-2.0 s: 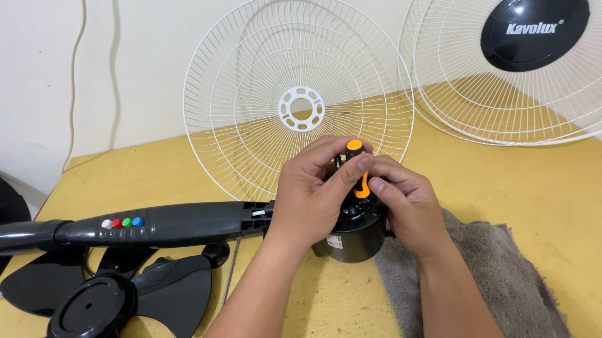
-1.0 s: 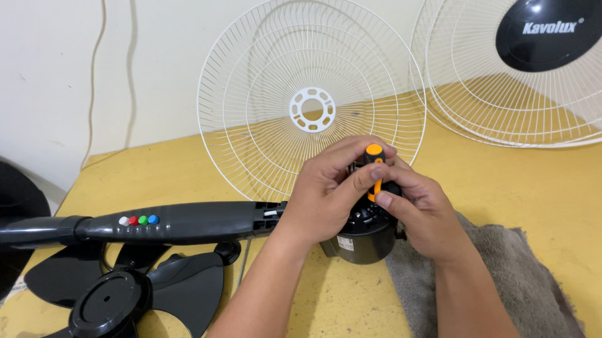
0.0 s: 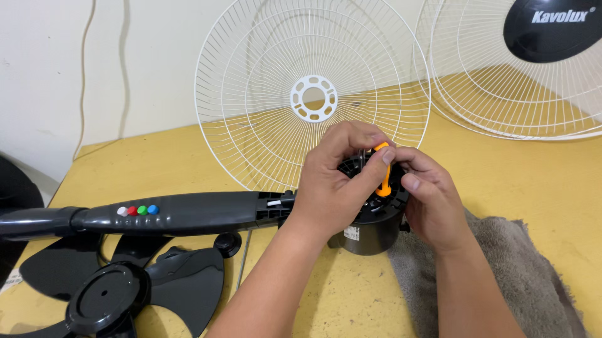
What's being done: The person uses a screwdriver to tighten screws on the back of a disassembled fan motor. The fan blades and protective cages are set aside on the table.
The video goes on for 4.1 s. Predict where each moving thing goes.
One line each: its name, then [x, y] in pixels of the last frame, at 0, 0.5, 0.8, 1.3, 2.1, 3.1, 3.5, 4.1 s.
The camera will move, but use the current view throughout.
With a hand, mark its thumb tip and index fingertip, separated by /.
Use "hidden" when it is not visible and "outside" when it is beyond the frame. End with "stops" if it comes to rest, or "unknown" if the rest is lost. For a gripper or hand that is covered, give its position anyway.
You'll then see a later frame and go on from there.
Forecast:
orange and black screwdriver: [383, 175] [382, 176] [381, 177] [369, 171] [362, 174] [366, 176] [364, 183] [364, 182]
left hand: [386, 157]/[376, 149] [392, 161]/[392, 138] [402, 195]/[348, 136] [395, 233]/[360, 188] [388, 240]/[355, 197] [381, 242]/[352, 203] stops
right hand: [407, 180]/[385, 157] [404, 180]/[387, 162] [399, 181]/[381, 169] [390, 164]/[360, 137] [349, 182]/[383, 154] [354, 175]/[409, 161] [354, 175]/[404, 164] [352, 182]/[393, 164]

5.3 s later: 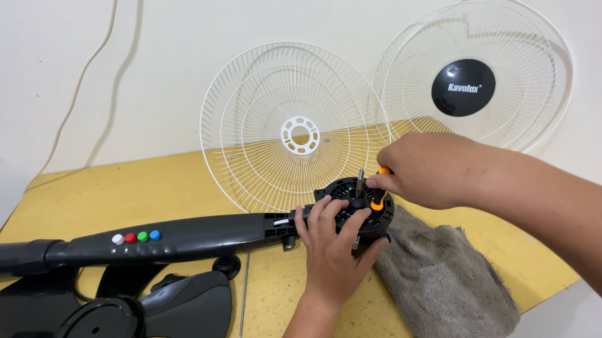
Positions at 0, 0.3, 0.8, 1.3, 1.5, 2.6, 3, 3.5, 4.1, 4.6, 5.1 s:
right hand: [377, 183]/[407, 184] [378, 179]/[406, 180] [373, 178]/[403, 177] [373, 188]/[375, 167] [379, 179]/[369, 170] [387, 199]/[383, 172] [387, 200]/[388, 164] [382, 197]/[397, 175] [394, 207]/[385, 186] [394, 204]/[384, 183] [388, 204]/[380, 187]

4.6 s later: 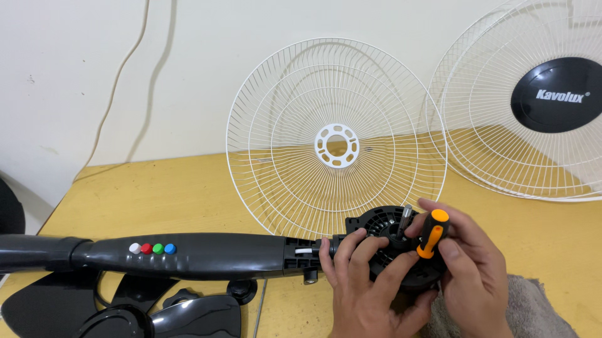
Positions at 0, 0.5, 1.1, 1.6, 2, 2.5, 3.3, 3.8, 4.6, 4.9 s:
left hand: [431, 296]/[413, 256] [428, 295]/[413, 256] [429, 294]/[409, 256] [430, 294]/[410, 256] [426, 301]/[399, 255] [418, 304]/[397, 260] [417, 299]/[398, 258] [418, 302]/[398, 261] [417, 304]/[397, 263] [416, 307]/[399, 262]
right hand: [440, 244]/[431, 214] [432, 242]/[424, 218] [426, 240]/[430, 223] [428, 240]/[418, 227] [424, 240]/[415, 220] [420, 239]/[413, 230] [434, 233]/[460, 225] [429, 229]/[478, 233] [421, 251]/[443, 229] [424, 253]/[443, 213]

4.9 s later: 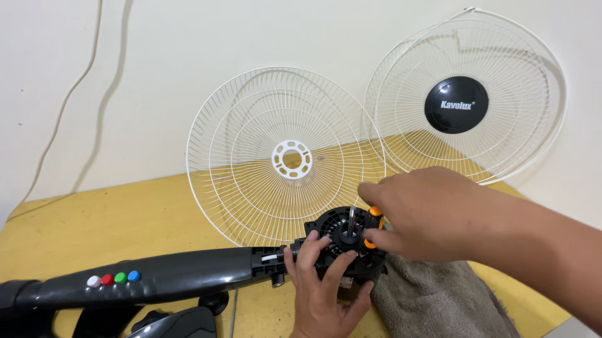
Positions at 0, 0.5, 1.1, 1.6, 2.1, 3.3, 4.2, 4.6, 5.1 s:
right hand: [368, 238]/[377, 207] [374, 235]/[393, 223] [365, 235]/[378, 207] [372, 233]/[402, 223] [357, 232]/[382, 212] [369, 233]/[397, 220] [363, 235]/[377, 216] [369, 237]/[373, 221] [374, 237]/[400, 226]

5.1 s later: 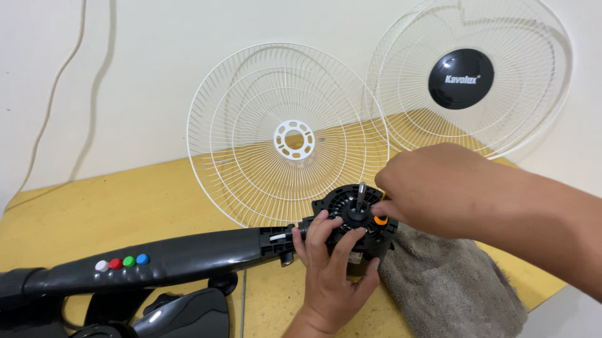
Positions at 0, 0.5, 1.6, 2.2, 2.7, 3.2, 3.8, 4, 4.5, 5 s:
orange and black screwdriver: [381, 215] [383, 206] [387, 206] [386, 206] [389, 205] [392, 198] [398, 191] [399, 196] [381, 200] [385, 200]
right hand: [386, 214]/[411, 202] [382, 217]/[401, 194] [386, 210]/[417, 201] [381, 210]/[369, 187] [383, 204]/[384, 188] [384, 193]/[387, 178] [394, 189]/[395, 169] [395, 194]/[395, 174] [388, 203]/[369, 167] [390, 200]/[384, 184]

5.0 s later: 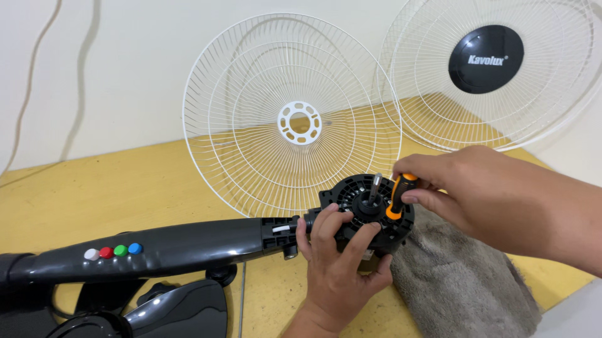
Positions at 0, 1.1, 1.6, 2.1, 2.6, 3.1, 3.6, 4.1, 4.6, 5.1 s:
orange and black screwdriver: [400, 198] [400, 206] [397, 204] [400, 203] [398, 206] [397, 201] [395, 213] [397, 205] [394, 204] [402, 205]
right hand: [406, 198]/[400, 179] [399, 195]/[452, 201] [392, 205]/[428, 190] [403, 202]/[427, 196] [378, 194]/[431, 202] [393, 201]/[418, 178] [374, 202]/[391, 196] [391, 203]/[432, 197] [387, 203]/[426, 187] [386, 210]/[394, 186]

